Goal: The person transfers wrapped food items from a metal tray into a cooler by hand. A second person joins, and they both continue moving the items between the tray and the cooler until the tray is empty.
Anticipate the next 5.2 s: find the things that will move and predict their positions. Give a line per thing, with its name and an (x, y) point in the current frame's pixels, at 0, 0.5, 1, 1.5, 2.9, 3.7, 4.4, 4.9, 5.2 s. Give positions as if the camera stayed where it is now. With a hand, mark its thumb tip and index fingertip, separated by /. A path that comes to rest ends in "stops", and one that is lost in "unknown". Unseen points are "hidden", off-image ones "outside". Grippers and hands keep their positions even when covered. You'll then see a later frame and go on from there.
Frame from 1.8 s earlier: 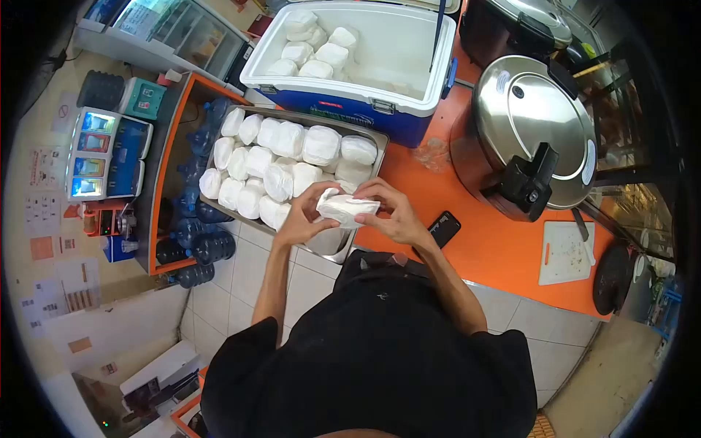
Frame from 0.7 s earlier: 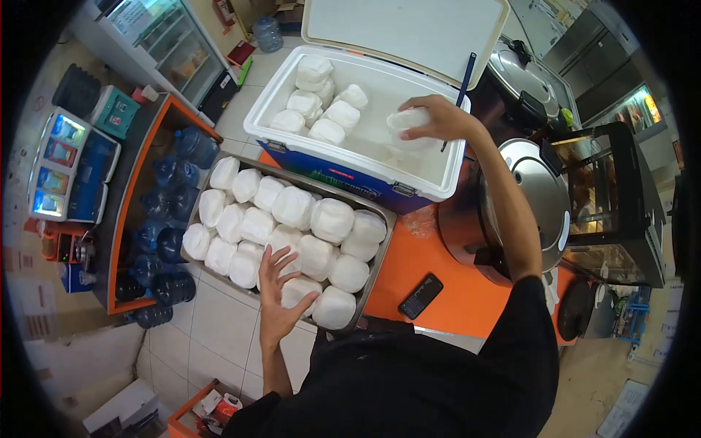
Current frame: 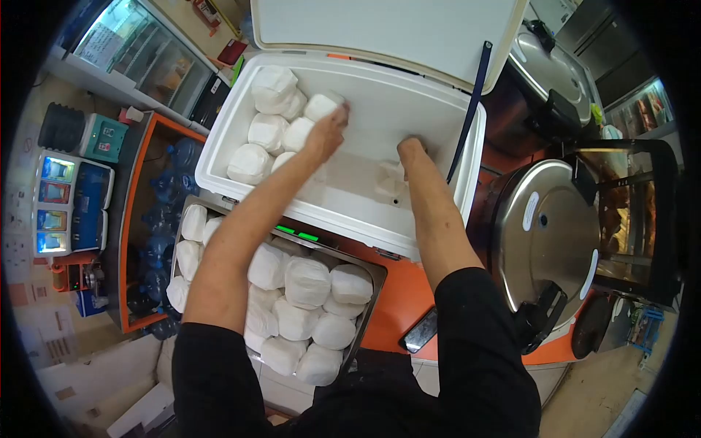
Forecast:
white wrapped food packet: (308, 281) (308, 281) (308, 281) (308, 281) (308, 281) (308, 281) (300, 291) (371, 165) (375, 162)
white wrapped food packet: (261, 318) (261, 318) (261, 318) (261, 318) (261, 318) (261, 318) (260, 317) (250, 320) (196, 311)
white wrapped food packet: (323, 107) (312, 106) hidden hidden (265, 155) stops
left hand: (322, 155)/(331, 133) (332, 147)/(335, 125) (355, 97)/(345, 100) (342, 107)/(337, 106) (148, 326)/(138, 309) (182, 371)/(174, 361) (274, 336)/(250, 304) (263, 336)/(233, 297) (195, 289)/(189, 277)
right hand: (402, 176)/(407, 162) (390, 192)/(381, 179) (274, 177)/(288, 138) (294, 132)/(309, 149) (411, 172)/(398, 165) (384, 178)/(383, 167) (315, 317)/(291, 281) (375, 182)/(365, 149) (387, 171)/(364, 154)

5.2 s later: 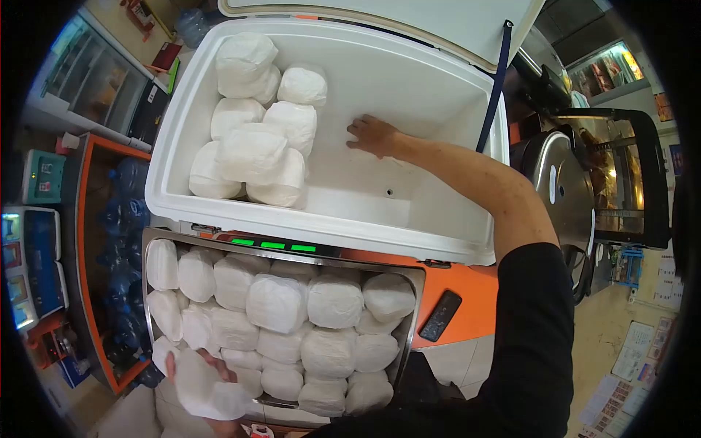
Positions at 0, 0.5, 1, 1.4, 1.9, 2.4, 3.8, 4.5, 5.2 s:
white wrapped food packet: (208, 389) (389, 153) (343, 137) (337, 137) stops
white wrapped food packet: (276, 302) (276, 302) hidden hidden hidden hidden (390, 183) (393, 181) (396, 180)
white wrapped food packet: (234, 327) hidden hidden hidden hidden hidden (235, 343) (279, 261) (392, 209)
left hand: (203, 371)/(180, 345) (387, 179)/(383, 119) (363, 152)/(351, 119) (338, 159)/(357, 127) (393, 169)/(403, 139) (409, 368)/(436, 320) (254, 359)/(236, 323) (307, 252)/(251, 151) (175, 360)/(145, 315)
right hand: (379, 156)/(350, 140) (449, 94)/(470, 83) (500, 284)/(511, 254) (493, 282)/(501, 260) (485, 280)/(494, 264) (458, 313)/(468, 297) (389, 205)/(375, 176) (320, 272)/(276, 178) (405, 218)/(388, 197)

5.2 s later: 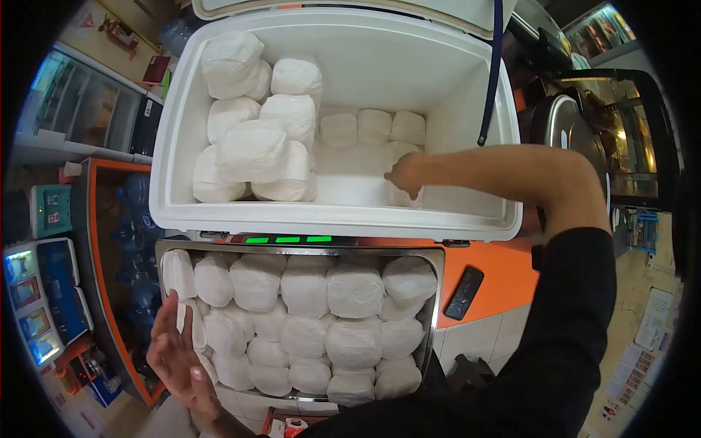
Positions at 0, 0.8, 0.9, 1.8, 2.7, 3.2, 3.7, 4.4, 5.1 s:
white wrapped food packet: (355, 291) (355, 291) (355, 291) (344, 321) (375, 159) stops
white wrapped food packet: (305, 336) (305, 336) (305, 336) (305, 341) (290, 342) (331, 202) (336, 163) (336, 153) (336, 153)
white wrapped food packet: hidden hidden hidden hidden (358, 288) (358, 288) (358, 288) (358, 288) (371, 330)
white wrapped food packet: (255, 281) (255, 281) (255, 281) (255, 281) (255, 281) (255, 281) (255, 281) (257, 281) (246, 372)
left hand: (196, 371)/(161, 331) (253, 387)/(251, 382) (254, 389)/(252, 385) (316, 359)/(293, 319) (303, 360)/(279, 329) (328, 226)/(275, 165) (263, 343)/(257, 333) (271, 316)/(238, 280) (272, 390)/(233, 360)
right hand: (418, 198)/(398, 177) (357, 157)/(340, 153) (351, 149)/(334, 145) (352, 338)/(324, 301) (386, 179)/(349, 172) (335, 211)/(298, 165) (330, 171)/(322, 147) (367, 148)/(398, 124) (377, 380)/(380, 330)

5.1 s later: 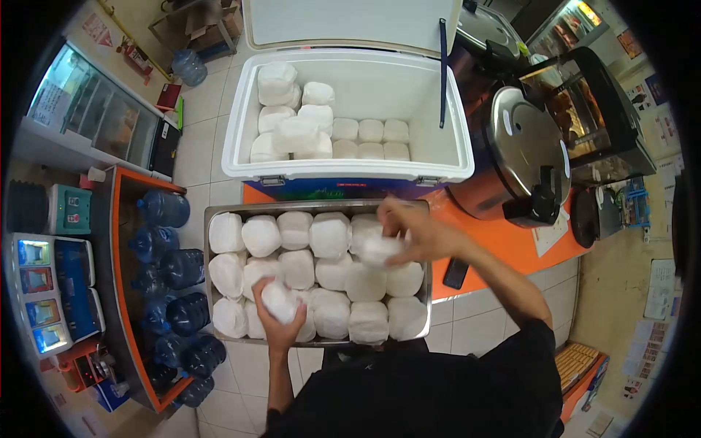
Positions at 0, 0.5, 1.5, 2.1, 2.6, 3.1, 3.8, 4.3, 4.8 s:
white wrapped food packet: (380, 247) (377, 154) hidden (374, 171) stops
white wrapped food packet: (280, 301) (291, 305) (342, 171) (342, 176) hidden hidden (345, 169) stops
white wrapped food packet: (261, 235) (261, 235) (261, 235) (261, 235) (261, 235) (265, 237) (393, 129) stops
white wrapped food packet: (226, 232) (226, 232) (226, 232) (226, 232) (228, 231) (232, 234) (219, 227) (240, 188) (371, 128)
left hand: (305, 307)/(274, 279) (319, 308)/(281, 285) (365, 183)/(345, 134) (323, 126)/(312, 98) (239, 222)/(224, 197) (239, 251)/(221, 212) (231, 239)/(212, 217) (275, 179)/(254, 160) (372, 134)/(375, 113)
right hand: (389, 266)/(386, 222) (369, 150)/(371, 145) (365, 121)/(330, 105) (343, 184)/(331, 169) (333, 129)/(336, 125) (281, 260)/(248, 238) (405, 132)/(393, 114) (484, 156)/(475, 147) (543, 236)/(545, 229)

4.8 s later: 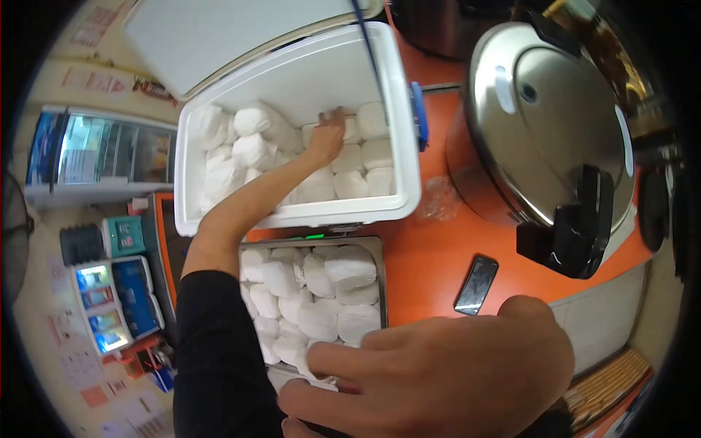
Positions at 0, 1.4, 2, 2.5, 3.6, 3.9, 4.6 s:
white wrapped food packet: (350, 267) (341, 263) (302, 122) (310, 134) (306, 138) stops
white wrapped food packet: (282, 274) (273, 275) (278, 270) (251, 291) (372, 154) (366, 155) (366, 155)
white wrapped food packet: (318, 318) (318, 318) (318, 318) (318, 318) (320, 320) (308, 335) (343, 166)
left hand: (340, 138)/(339, 111) (279, 308)/(270, 274) (283, 300)/(268, 260) (271, 313)/(237, 264) (318, 344)/(303, 310) (302, 348)/(296, 325) (292, 286)/(265, 263)
right hand: (366, 436)/(356, 436) (352, 279)/(334, 249) (300, 128)/(298, 110) (313, 151)/(304, 125) (382, 155)/(360, 152) (321, 150)/(311, 133) (333, 169)/(338, 151)

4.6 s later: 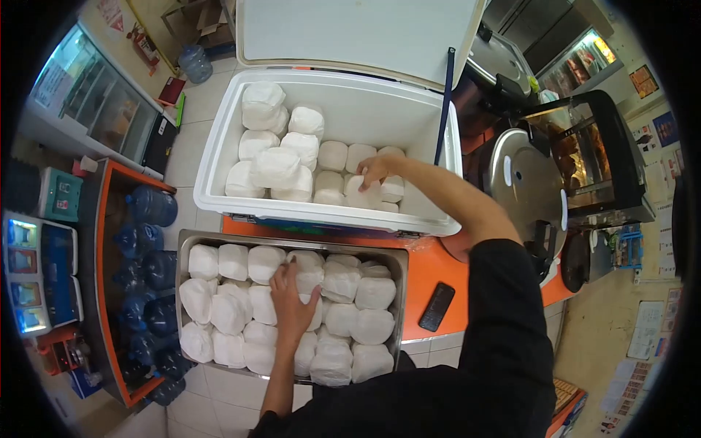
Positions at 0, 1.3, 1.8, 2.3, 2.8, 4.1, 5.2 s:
white wrapped food packet: (306, 272) (335, 232) (345, 152) (351, 152) (360, 142) (326, 179) hidden
left hand: (317, 288)/(295, 262) (384, 281)/(319, 207) (314, 185)/(316, 184) (358, 188)/(355, 159) (348, 201)/(340, 173) (300, 184)/(300, 177) (231, 335)/(228, 302)
right hand: (358, 191)/(357, 177) (371, 209)/(338, 211) (350, 163)/(353, 120) (397, 138)/(375, 139) (361, 140)/(365, 121) (339, 190)/(325, 162) (297, 379)/(300, 349)

